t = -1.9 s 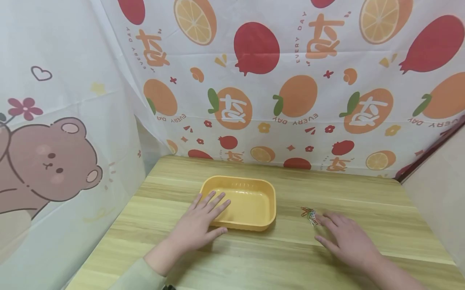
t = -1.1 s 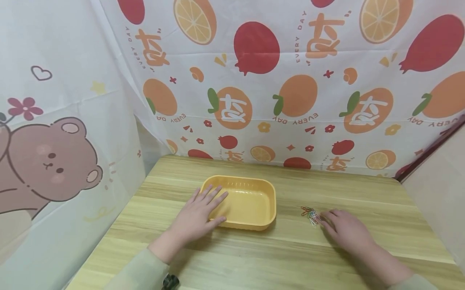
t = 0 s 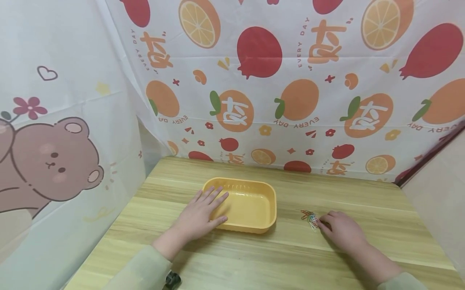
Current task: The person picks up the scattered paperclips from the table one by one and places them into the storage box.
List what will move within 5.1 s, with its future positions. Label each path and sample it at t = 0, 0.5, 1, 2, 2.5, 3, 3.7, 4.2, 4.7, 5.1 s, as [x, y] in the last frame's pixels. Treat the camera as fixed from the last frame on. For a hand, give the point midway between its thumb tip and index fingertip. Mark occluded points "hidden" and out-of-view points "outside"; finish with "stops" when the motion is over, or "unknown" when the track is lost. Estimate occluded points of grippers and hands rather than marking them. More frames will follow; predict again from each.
red paperclip: hidden hidden [318, 222] [318, 222] [318, 220] [315, 213] [307, 207] [295, 200] [278, 194] [265, 190]
right hand: [307, 226] [307, 225] [308, 226] [310, 223] [309, 221] [306, 217] [297, 209] [284, 202] [267, 196] [254, 192]

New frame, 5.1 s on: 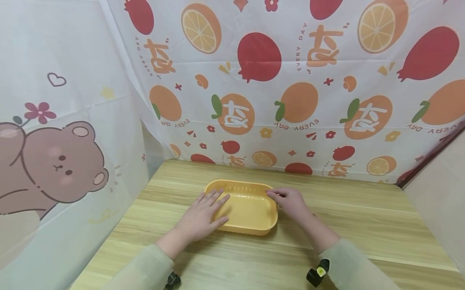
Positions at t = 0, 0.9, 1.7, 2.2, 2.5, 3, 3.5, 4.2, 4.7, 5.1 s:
red paperclip: [266, 192] [245, 201] [243, 211] stops
right hand: [255, 194] [233, 204] [232, 214] [231, 216] [231, 215] [230, 209] [237, 200] [267, 197] [296, 207] [313, 216]

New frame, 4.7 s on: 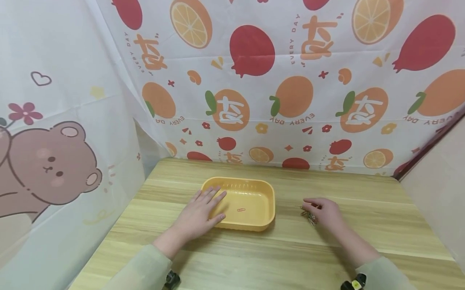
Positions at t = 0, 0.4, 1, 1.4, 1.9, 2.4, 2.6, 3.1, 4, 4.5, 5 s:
blue paperclip: [321, 220] [321, 220] [321, 220] [319, 217] [320, 218] [320, 218] [320, 217] [319, 213] [305, 201] [291, 196] [279, 193]
right hand: [293, 203] [310, 211] [312, 219] [312, 222] [312, 222] [312, 222] [312, 222] [311, 216] [296, 205] [280, 198] [269, 195]

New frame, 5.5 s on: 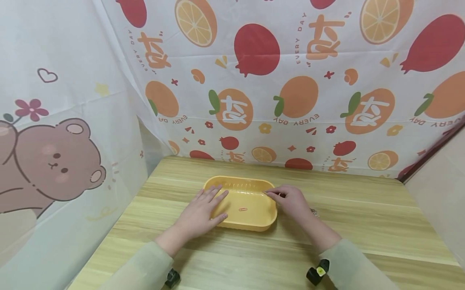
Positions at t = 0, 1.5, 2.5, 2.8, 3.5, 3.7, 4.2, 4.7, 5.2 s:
blue paperclip: [264, 193] [243, 206] stops
right hand: [254, 195] [232, 208] [231, 202] [231, 199] [253, 192] [263, 193] [287, 196] [303, 203] [309, 212]

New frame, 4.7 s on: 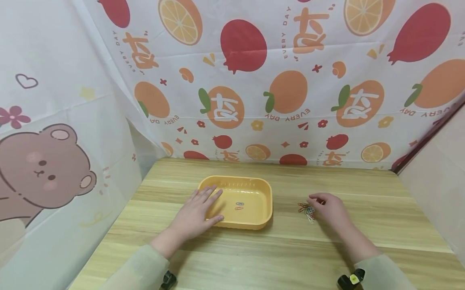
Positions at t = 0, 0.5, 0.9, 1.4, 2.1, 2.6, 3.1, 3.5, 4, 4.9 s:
right hand: [297, 199] [304, 207] [302, 213] [298, 213] [300, 213] [303, 214] [302, 213] stops

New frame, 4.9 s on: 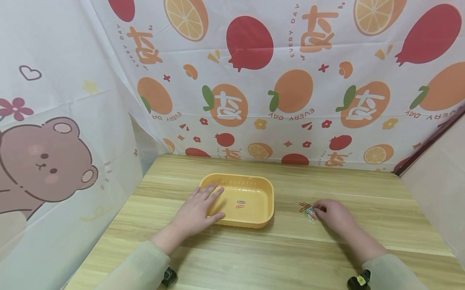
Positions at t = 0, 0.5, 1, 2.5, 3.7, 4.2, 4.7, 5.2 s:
teal paperclip: hidden hidden [312, 211] [313, 210] [309, 204] [302, 199] [286, 191] [271, 186]
right hand: [302, 211] [305, 214] [306, 215] [304, 213] [300, 207] [290, 201] [275, 193] [260, 189]

